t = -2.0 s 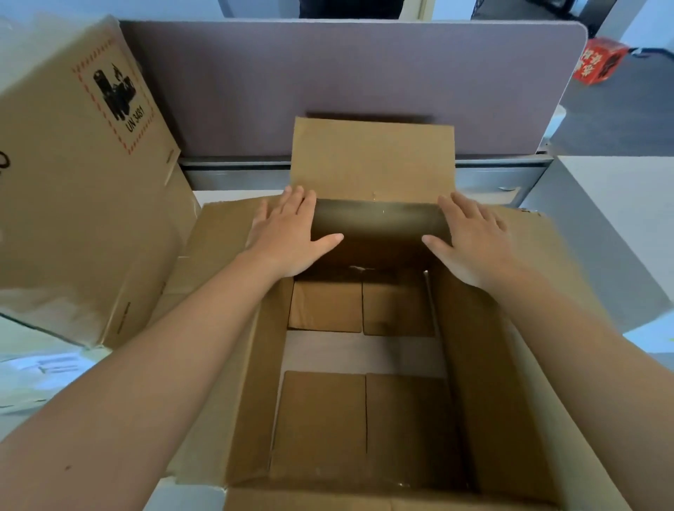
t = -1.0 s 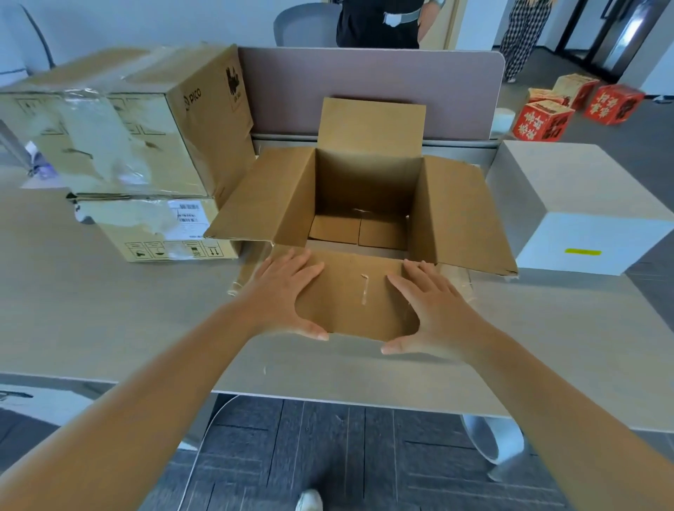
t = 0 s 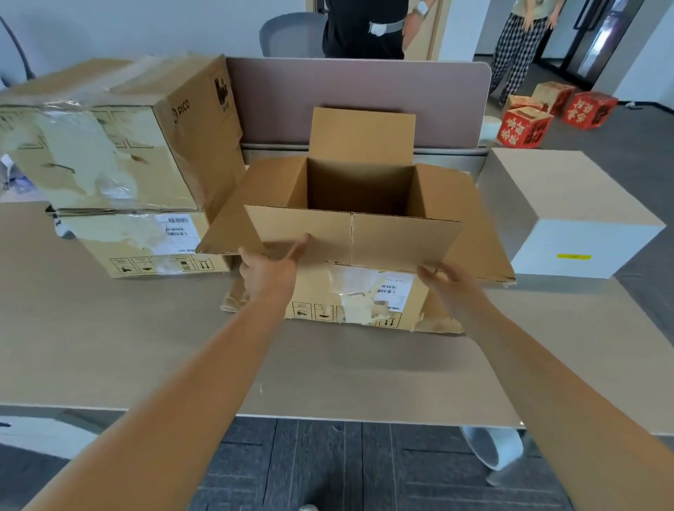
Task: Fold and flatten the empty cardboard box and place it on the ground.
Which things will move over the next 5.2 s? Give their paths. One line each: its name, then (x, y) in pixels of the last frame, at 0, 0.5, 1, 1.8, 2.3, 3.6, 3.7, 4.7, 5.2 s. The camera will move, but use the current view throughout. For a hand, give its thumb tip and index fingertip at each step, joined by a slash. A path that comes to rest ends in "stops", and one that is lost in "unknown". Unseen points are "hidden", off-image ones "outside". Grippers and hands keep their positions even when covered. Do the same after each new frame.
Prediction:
empty open cardboard box: (356, 237) (358, 212) (405, 190) (418, 216) (397, 236) (341, 291) (341, 295) (341, 300) (345, 280)
left hand: (304, 230)/(240, 245) (323, 168)/(260, 170) (468, 262)/(396, 172) (460, 278)/(441, 188) (389, 297)/(417, 241) (327, 284)/(316, 257) (331, 286)/(318, 259) (267, 279)/(230, 287) (270, 247)/(258, 249)
right hand: (416, 263)/(411, 254) (422, 204)/(422, 212) (495, 128)/(487, 116) (522, 167)/(556, 116) (482, 243)/(526, 209) (354, 274)/(358, 251) (344, 274)/(350, 256) (401, 269)/(423, 265) (414, 235)/(425, 241)

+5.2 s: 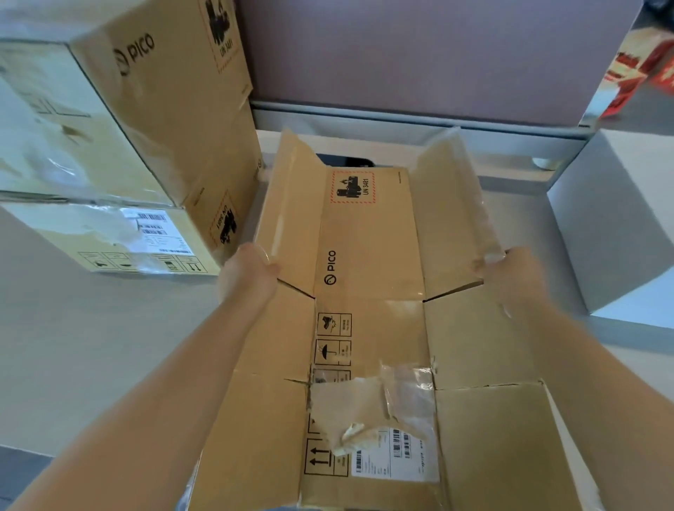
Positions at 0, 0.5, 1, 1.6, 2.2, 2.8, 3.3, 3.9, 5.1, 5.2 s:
empty open cardboard box: (371, 311) (404, 285) outside hidden hidden hidden hidden hidden hidden hidden
left hand: (275, 259)/(259, 258) (264, 235)/(235, 234) unknown
right hand: (473, 258)/(487, 265) (582, 246)/(575, 252) (502, 378)/(530, 369) unknown

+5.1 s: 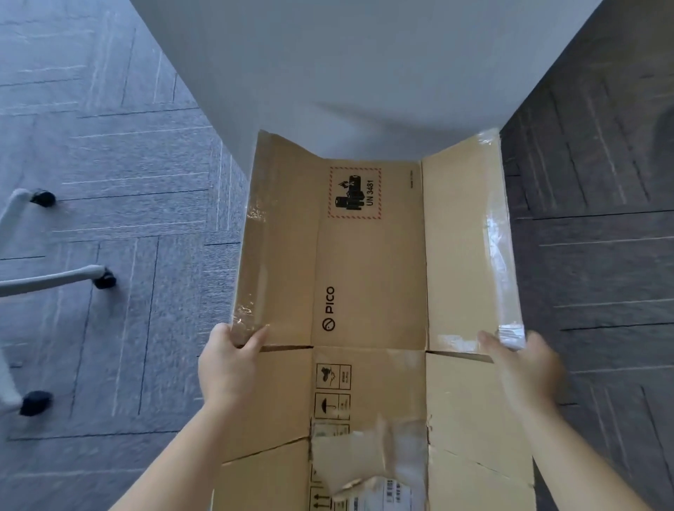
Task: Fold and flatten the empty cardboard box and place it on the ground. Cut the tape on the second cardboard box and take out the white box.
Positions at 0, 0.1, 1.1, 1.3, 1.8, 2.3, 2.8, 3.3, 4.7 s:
empty open cardboard box: (371, 342) (364, 341) (352, 315) (352, 317) (374, 325) (374, 325) hidden hidden hidden
left hand: (263, 321)/(250, 331) (271, 324)/(258, 335) (296, 307)/(284, 312) (295, 311)/(275, 305) (401, 311)/(380, 268) unknown
right hand: (479, 330)/(499, 344) (457, 328)/(473, 338) (404, 302)/(416, 300) (410, 304)/(428, 289) (564, 303)/(565, 273) unknown

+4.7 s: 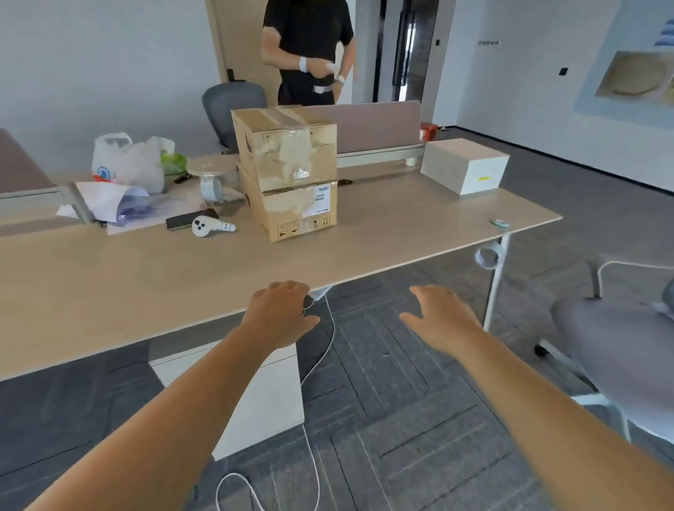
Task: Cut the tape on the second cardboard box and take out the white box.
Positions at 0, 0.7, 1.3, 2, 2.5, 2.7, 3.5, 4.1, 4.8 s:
taped cardboard box: (286, 148) (286, 148) (290, 144) (301, 139) (387, 136) (417, 152) (408, 185) stops
left hand: (319, 310)/(309, 285) (323, 207)/(312, 195) (290, 166)/(253, 164) (287, 151)/(275, 151) (373, 146)/(352, 149) (404, 168)/(387, 169) (406, 220)/(383, 217) (402, 236)/(382, 231) (477, 234)/(470, 223)
right hand: (399, 309)/(410, 282) (357, 199)/(360, 192) (320, 161)/(324, 148) (329, 146)/(328, 143) (413, 143)/(409, 140) (441, 166)/(440, 157) (434, 212)/(435, 202) (443, 210)/(444, 207) (504, 216)/(501, 215)

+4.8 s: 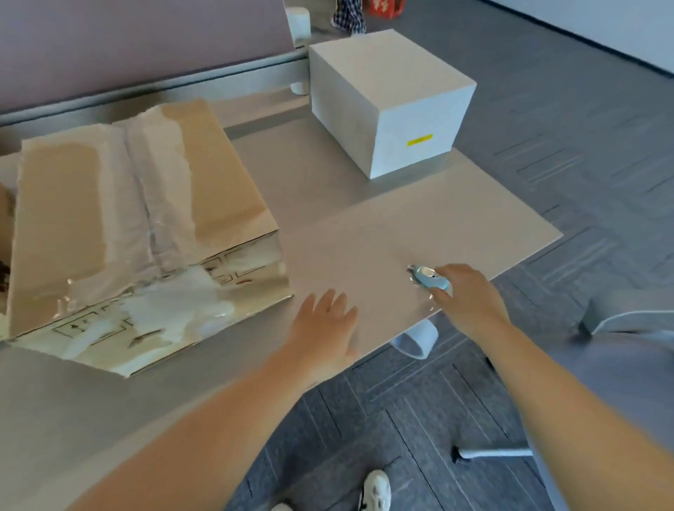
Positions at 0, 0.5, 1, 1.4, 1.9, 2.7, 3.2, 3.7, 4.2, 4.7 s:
taped cardboard box: (145, 237) (145, 237) (145, 237) (147, 224) (199, 190) (205, 181) (202, 178) (204, 179) stops
small blue box cutter: (432, 279) (432, 270) (398, 214) (344, 201) (385, 209) (350, 209) (350, 204) (351, 199) (345, 208) (342, 213)
left hand: (362, 344)/(359, 296) (389, 324)/(375, 281) (331, 232)/(319, 172) (271, 236)/(278, 179) (343, 159)/(316, 128) (309, 208)/(330, 157) (303, 202)/(332, 159) (306, 201)/(331, 159) (307, 196)/(331, 161) (310, 205)/(331, 162)
right hand: (433, 283)/(432, 268) (423, 277)/(429, 255) (378, 217)/(385, 195) (337, 190)/(334, 181) (380, 195)/(382, 191) (345, 190)/(343, 185) (348, 185)/(346, 179) (350, 182)/(344, 176) (343, 195)/(334, 187) (340, 201)/(333, 191)

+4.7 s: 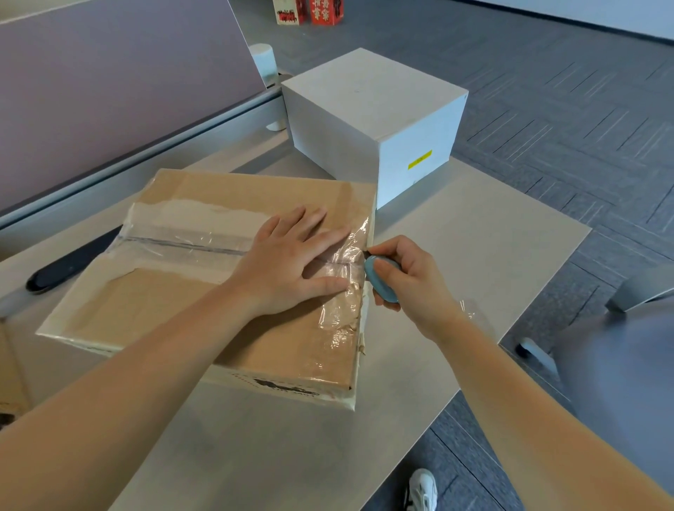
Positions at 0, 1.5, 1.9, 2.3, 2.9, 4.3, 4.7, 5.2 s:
taped cardboard box: (226, 282) (311, 299) (298, 307) (265, 315) (226, 325) (242, 317) (277, 305) (291, 299)
small blue box cutter: (381, 277) (448, 202) (262, 238) (179, 285) (173, 292) (207, 287) (244, 272) (255, 269)
left hand: (352, 285)/(351, 219) (395, 217)/(357, 182) (200, 312)/(165, 250) (184, 342)/(162, 260) (185, 342)/(168, 259) (182, 348)/(165, 260) (193, 338)/(171, 261) (259, 307)/(215, 235)
right hand: (373, 262)/(368, 258) (435, 188)/(431, 167) (240, 235)/(233, 220) (168, 293)/(150, 280) (165, 297)/(144, 296) (201, 293)/(188, 288) (244, 271)/(227, 271) (249, 265)/(231, 266)

